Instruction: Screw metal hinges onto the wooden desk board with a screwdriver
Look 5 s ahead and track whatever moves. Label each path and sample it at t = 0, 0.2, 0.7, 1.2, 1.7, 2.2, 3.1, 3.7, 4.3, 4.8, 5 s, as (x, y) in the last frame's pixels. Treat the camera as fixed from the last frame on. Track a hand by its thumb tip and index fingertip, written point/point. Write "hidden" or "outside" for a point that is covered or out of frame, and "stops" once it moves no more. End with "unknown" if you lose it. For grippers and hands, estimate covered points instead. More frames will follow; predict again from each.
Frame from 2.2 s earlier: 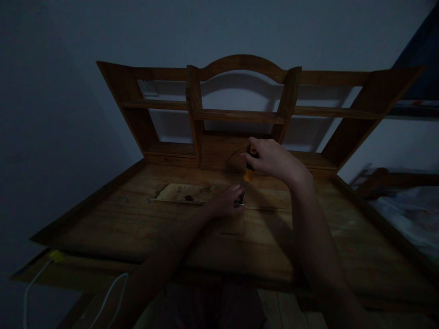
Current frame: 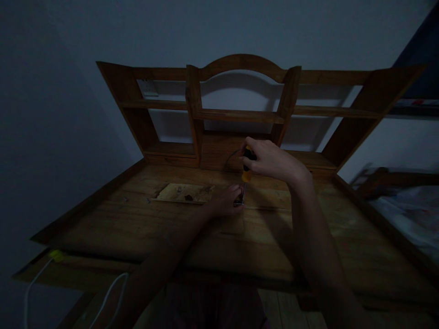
right hand: (243, 158)/(243, 154) (241, 159)/(243, 154) (241, 158)/(243, 151) (244, 163)/(241, 151) (244, 161)/(239, 156) (242, 157)/(240, 151) (245, 152)/(247, 150) (245, 152)/(242, 151) (249, 153)/(241, 148) (249, 149)/(242, 145) (248, 149)/(242, 147)

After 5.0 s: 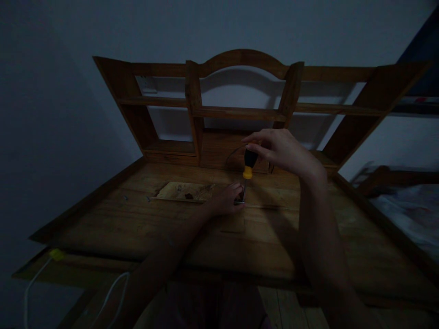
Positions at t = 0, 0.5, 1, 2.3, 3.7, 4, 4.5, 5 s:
right hand: (250, 147)/(244, 145) (250, 143)/(248, 146) (249, 143)/(252, 147) (249, 153)/(243, 149) (245, 155)/(243, 151) (241, 156)/(242, 150) (243, 154)/(244, 149) (244, 153)/(245, 152)

